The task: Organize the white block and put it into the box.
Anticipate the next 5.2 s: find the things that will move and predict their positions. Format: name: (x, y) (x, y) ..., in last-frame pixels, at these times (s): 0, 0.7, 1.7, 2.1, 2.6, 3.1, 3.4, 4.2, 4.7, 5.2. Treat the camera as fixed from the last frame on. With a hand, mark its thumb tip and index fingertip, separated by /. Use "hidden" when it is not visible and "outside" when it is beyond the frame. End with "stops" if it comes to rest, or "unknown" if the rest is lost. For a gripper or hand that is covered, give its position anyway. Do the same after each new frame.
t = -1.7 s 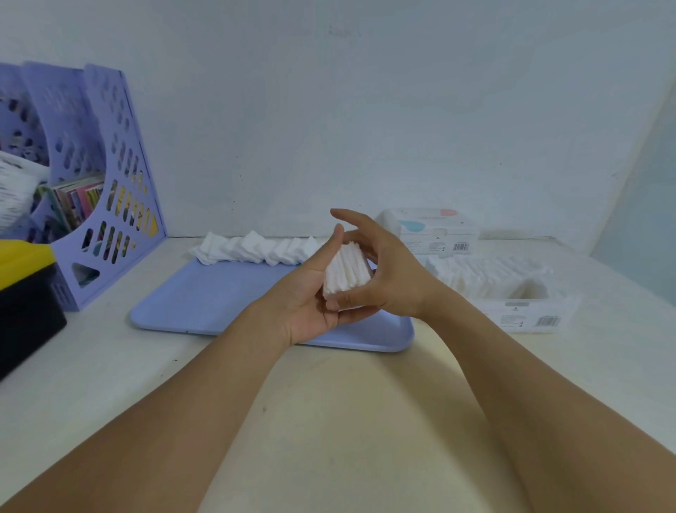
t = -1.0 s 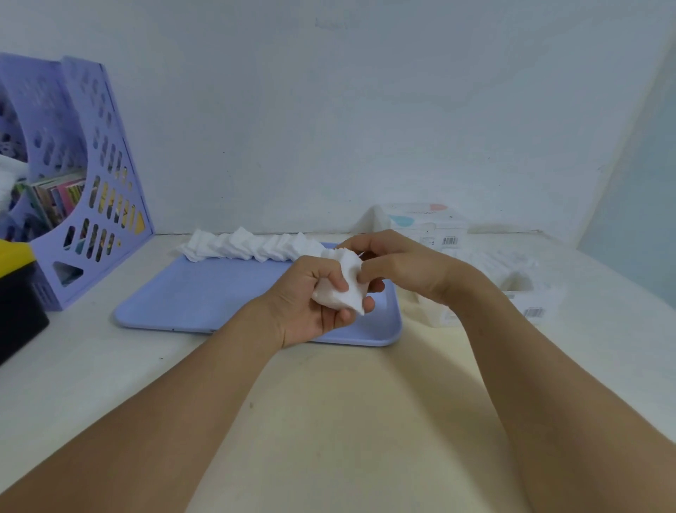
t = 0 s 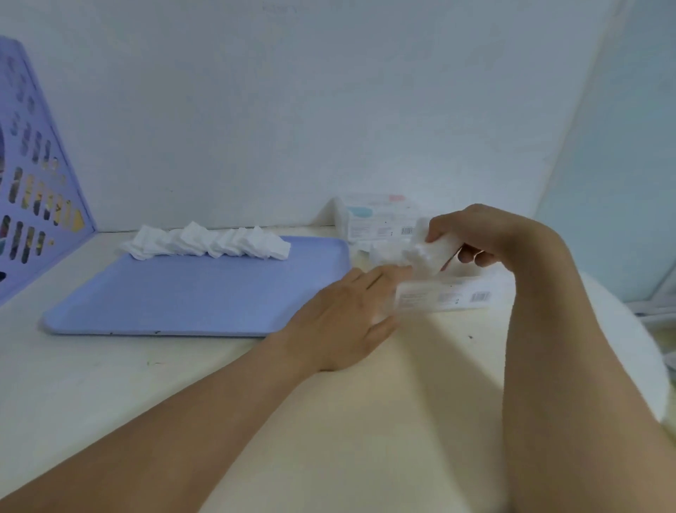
stack of white cotton pads: (434, 250) (421, 269) hidden hidden hidden hidden hidden hidden hidden hidden
stack of white cotton pads: (259, 243) (259, 243) (259, 243) (259, 243) (259, 243) (259, 243) (240, 243) (233, 250) (293, 224) (324, 211)
left hand: (399, 313)/(410, 266) (383, 284)/(374, 296) (385, 281)/(377, 293) (385, 280)/(377, 292) (383, 281)/(376, 292) (202, 252)/(209, 240) (198, 259)/(207, 246) (217, 264)/(220, 242) (294, 235)/(300, 231) (275, 241)/(282, 240)
right hand: (432, 241)/(436, 254) (414, 259)/(441, 261) (418, 273)/(439, 268) (427, 269)/(433, 251) (417, 279)/(411, 243) (256, 265)/(267, 231) (226, 268)/(249, 211) (266, 237)/(253, 226) (292, 219)/(292, 220) (324, 203)/(322, 196)

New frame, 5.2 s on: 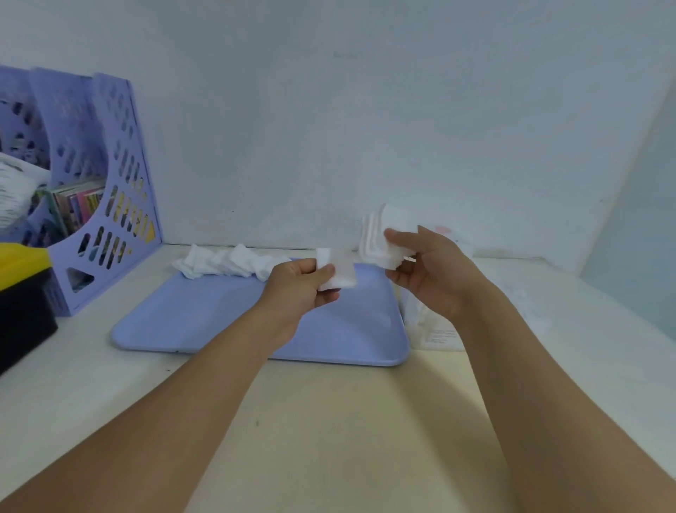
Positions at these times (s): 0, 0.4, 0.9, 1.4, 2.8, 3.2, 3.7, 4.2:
stack of white cotton pads: (378, 241) (366, 261) (368, 265) (370, 262) (372, 266) (370, 264) (369, 262) (371, 246)
left hand: (332, 267)/(337, 266) (347, 263)/(361, 268) (344, 260)/(358, 270) (357, 271)/(365, 269) (356, 267)/(364, 273) (352, 273)/(361, 271) (353, 273)/(361, 269) (344, 272)/(348, 269)
right hand: (384, 235)/(382, 228) (365, 262)/(363, 240) (367, 271)/(369, 251) (372, 265)/(374, 251) (381, 265)/(378, 247) (380, 260)/(379, 244) (377, 265)/(379, 247) (387, 244)/(383, 227)

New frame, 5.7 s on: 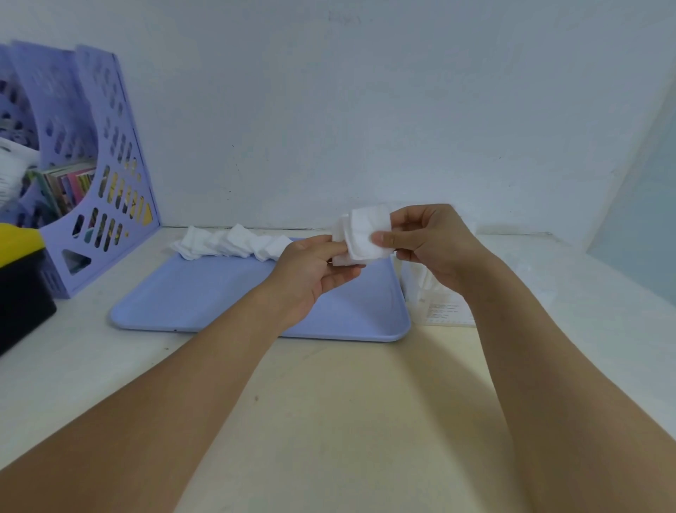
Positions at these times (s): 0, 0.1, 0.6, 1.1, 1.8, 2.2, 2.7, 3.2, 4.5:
stack of white cotton pads: (361, 235) (362, 234) (361, 236) (360, 231) (350, 247) (341, 245) (344, 243) (343, 255) hidden
left hand: (352, 245)/(358, 241) (351, 245)/(357, 242) (353, 242)/(356, 243) (345, 242)/(348, 241) (348, 234)/(371, 231) (338, 226)/(356, 227) (360, 226)/(370, 229) (362, 236)/(372, 237) (447, 323)/(454, 283)
right hand: (375, 240)/(382, 232) (376, 238)/(384, 232) (375, 233)/(393, 229) (380, 227)/(397, 224) (341, 244)/(345, 215) (338, 247)/(329, 213) (330, 278)/(325, 212) (333, 290)/(325, 204) (458, 285)/(476, 274)

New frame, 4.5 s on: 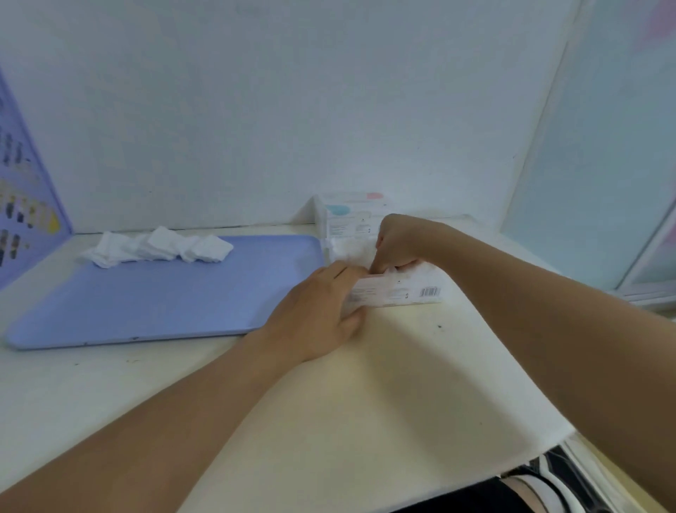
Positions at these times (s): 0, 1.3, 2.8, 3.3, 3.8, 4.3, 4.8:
stack of white cotton pads: (195, 248) (182, 245) (269, 279) (274, 248) (282, 251) (278, 246) (274, 239)
stack of white cotton pads: (121, 249) (134, 243) (228, 265) (208, 261) (181, 256) stops
left hand: (365, 306)/(370, 268) (140, 258)/(135, 228) (237, 274)/(240, 254) (251, 237)/(263, 238) (265, 245)/(280, 237) (258, 233)/(274, 236) (248, 233)/(264, 233)
right hand: (376, 270)/(389, 258) (176, 282)/(215, 223) (268, 283)/(265, 246) (266, 256)/(278, 198) (269, 254)/(274, 206) (264, 249)/(283, 199) (273, 241)/(285, 207)

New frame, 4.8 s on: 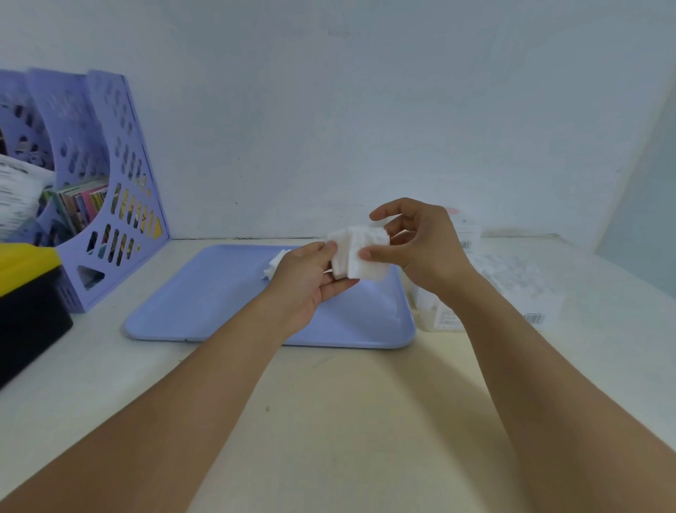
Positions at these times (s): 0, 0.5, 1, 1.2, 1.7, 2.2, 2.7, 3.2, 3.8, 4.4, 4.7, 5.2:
stack of white cotton pads: (359, 253) (356, 256) (274, 226) (258, 245) (262, 248) (341, 247) (349, 249) (362, 254) (460, 296) hidden hidden hidden
stack of white cotton pads: (277, 264) (277, 264) (277, 264) (277, 264) (277, 264) (277, 264) (277, 264) (277, 264) (277, 264) (277, 264) (277, 264) (294, 268)
left hand: (334, 245)/(348, 246) (341, 228)/(357, 243) (266, 221)/(270, 223) (256, 243)/(261, 243) (261, 246)/(260, 248) (330, 250)/(337, 246) (343, 244)/(354, 244) (348, 252)/(342, 226) (438, 321)/(444, 284) (442, 325)/(450, 303) (389, 256)/(396, 239) (286, 262)/(256, 247)
right hand: (361, 255)/(374, 221) (354, 251)/(365, 232) (341, 228)/(342, 224) (312, 269)/(334, 257) (319, 283)/(335, 253) (354, 242)/(344, 221) (348, 235)/(337, 222) (349, 247)/(349, 256) (447, 287)/(472, 286) (436, 292)/(448, 240) (421, 262)/(431, 218) (301, 277)/(322, 259)

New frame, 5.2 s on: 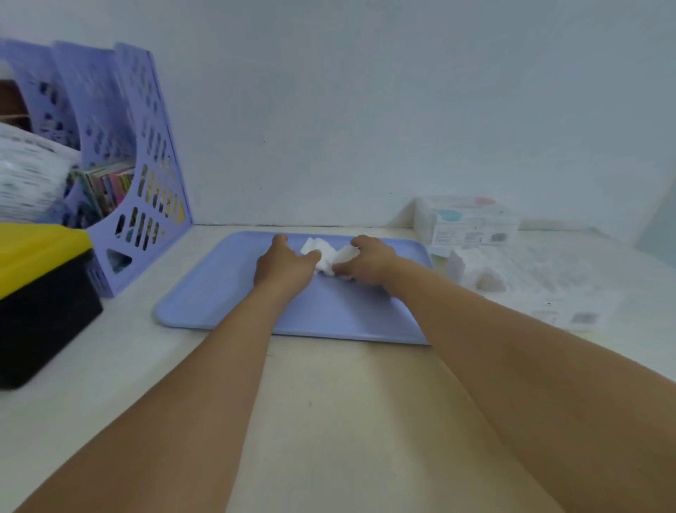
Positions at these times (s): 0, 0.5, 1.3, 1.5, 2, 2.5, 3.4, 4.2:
stack of white cotton pads: (331, 256) (373, 252) (343, 251) (337, 251) (273, 246) (270, 252) (377, 257) (371, 263)
left hand: (316, 250)/(284, 234) (328, 222)/(315, 217) (345, 252)/(354, 248) (358, 260)/(359, 254) (277, 237)/(272, 234) (277, 254)/(267, 242) (347, 241)/(366, 240) (356, 249)/(366, 247)
right hand: (332, 266)/(352, 247) (360, 263)/(363, 244) (335, 260)/(326, 230) (337, 241)/(324, 223) (359, 254)/(355, 246) (320, 262)/(328, 251) (380, 260)/(371, 248) (379, 263)/(391, 260)

